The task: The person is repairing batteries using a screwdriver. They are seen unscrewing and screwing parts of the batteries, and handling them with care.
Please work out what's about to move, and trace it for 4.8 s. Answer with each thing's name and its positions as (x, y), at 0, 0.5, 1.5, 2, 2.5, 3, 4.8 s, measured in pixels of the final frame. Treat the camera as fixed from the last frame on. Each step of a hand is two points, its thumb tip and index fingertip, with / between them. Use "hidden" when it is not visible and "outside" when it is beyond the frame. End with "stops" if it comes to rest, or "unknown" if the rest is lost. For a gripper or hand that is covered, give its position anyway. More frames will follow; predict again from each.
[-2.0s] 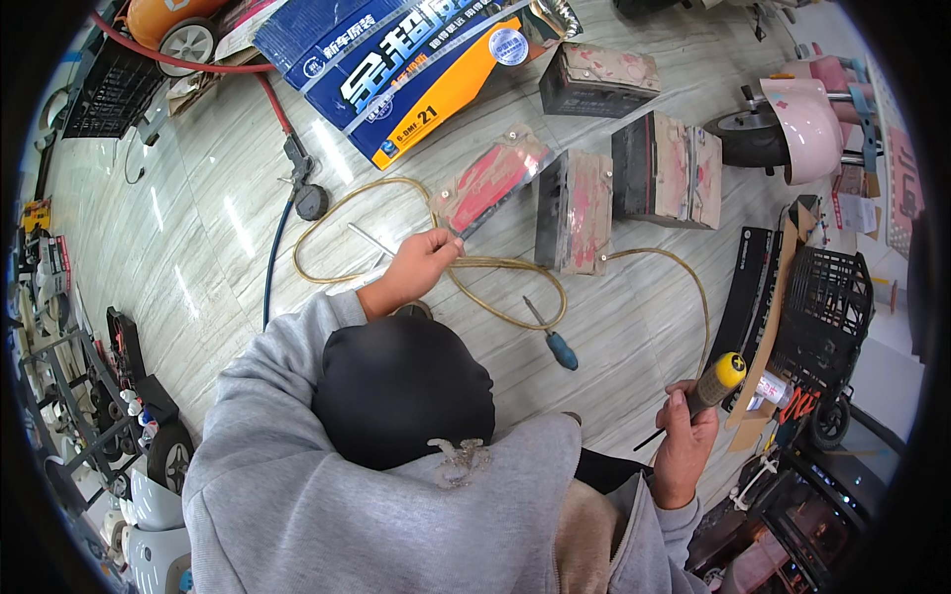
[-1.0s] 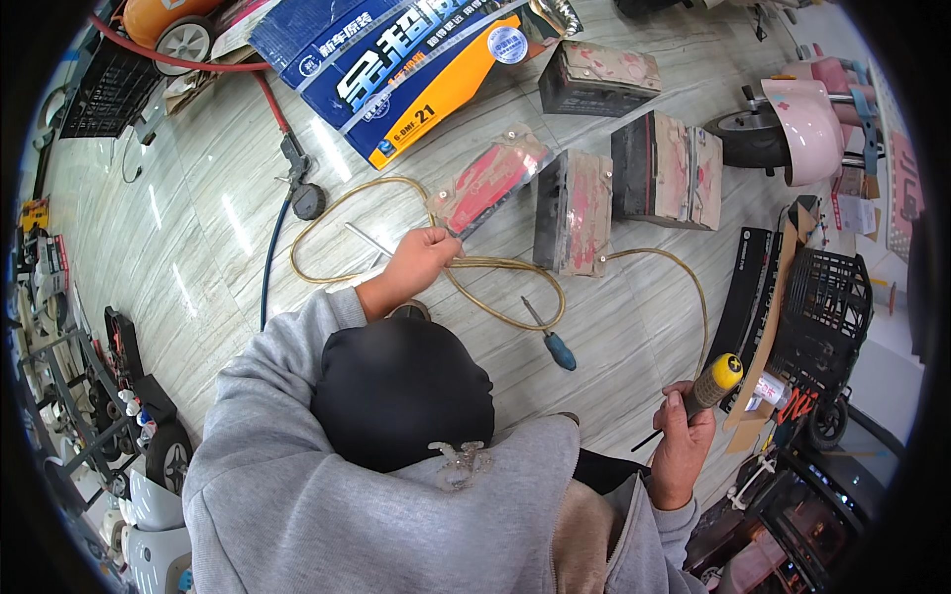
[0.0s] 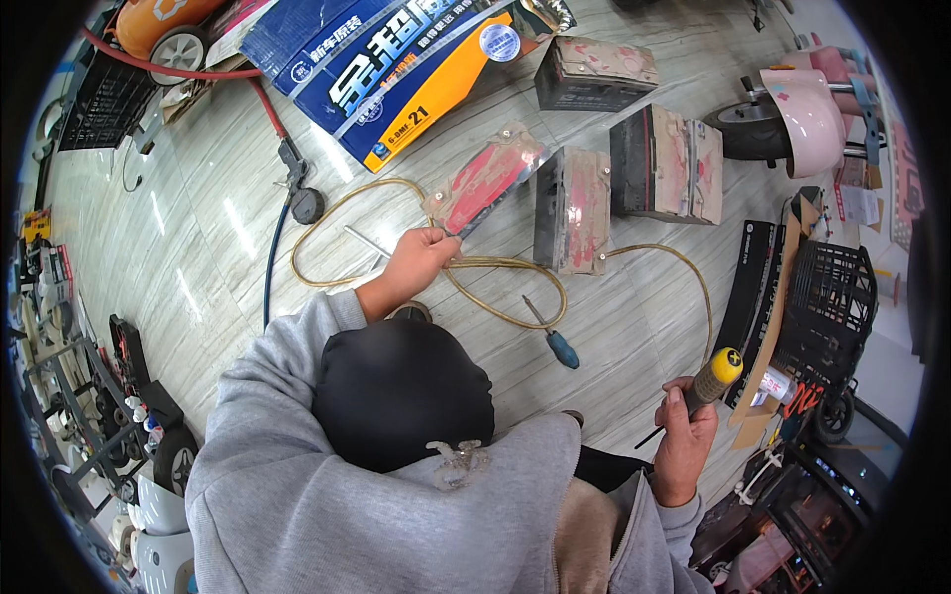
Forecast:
yellow and black screwdriver: (707, 385) (706, 387) (706, 408) (695, 408) (693, 408) (692, 415) (675, 377)
dusty red-topped battery: (578, 211) (578, 211) (578, 211) (578, 211) (578, 211) (578, 211) (563, 295)
left hand: (457, 242)/(456, 258) (457, 236)/(438, 243) (393, 249)/(391, 225) (490, 203)/(488, 144) (520, 177)/(530, 131) (485, 213)/(505, 166) (517, 309)/(564, 250)
right hand: (674, 389)/(669, 387) (673, 390)/(668, 390) (670, 409)/(668, 404) (660, 411)/(663, 402) (660, 410)/(664, 396) (659, 419)/(664, 403) (614, 326)/(640, 294)

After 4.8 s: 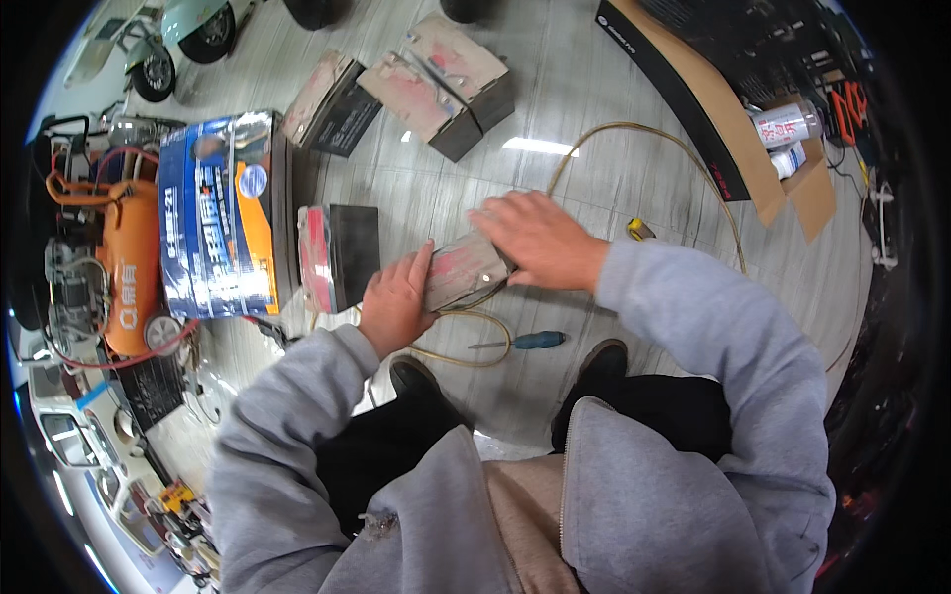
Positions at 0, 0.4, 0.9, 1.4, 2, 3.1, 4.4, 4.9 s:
dusty red-topped battery: (465, 269) (454, 278) (436, 259) (425, 242) stops
left hand: (433, 314)/(414, 244) (424, 310)/(412, 260) (398, 294)/(389, 243) (394, 285)/(373, 216) (370, 287)/(367, 247) (369, 295)/(365, 265) (337, 260)/(327, 224) (278, 233)/(307, 214)
right hand: (523, 254)/(503, 210) (503, 273)/(476, 244) (495, 251)/(469, 226) (479, 245)/(457, 217) (407, 458)/(400, 446) (513, 337)/(522, 293) (515, 323)/(512, 278) (523, 316)/(514, 269)

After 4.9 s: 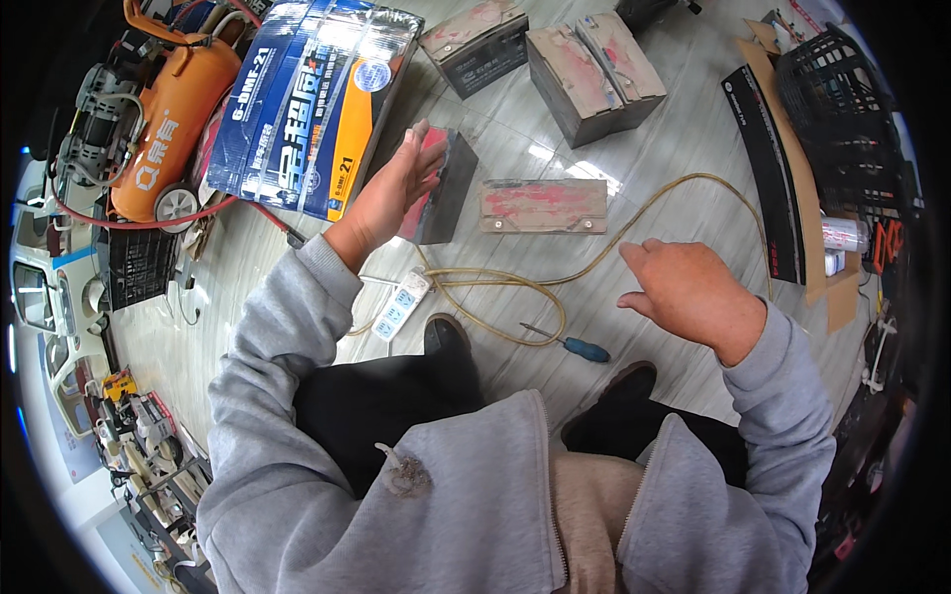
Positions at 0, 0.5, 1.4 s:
left hand: (406, 132)/(426, 130) (451, 113)/(515, 139) (233, 169)/(243, 167)
right hand: (632, 306)/(639, 261) (516, 325)/(472, 259) (697, 277)/(708, 215)

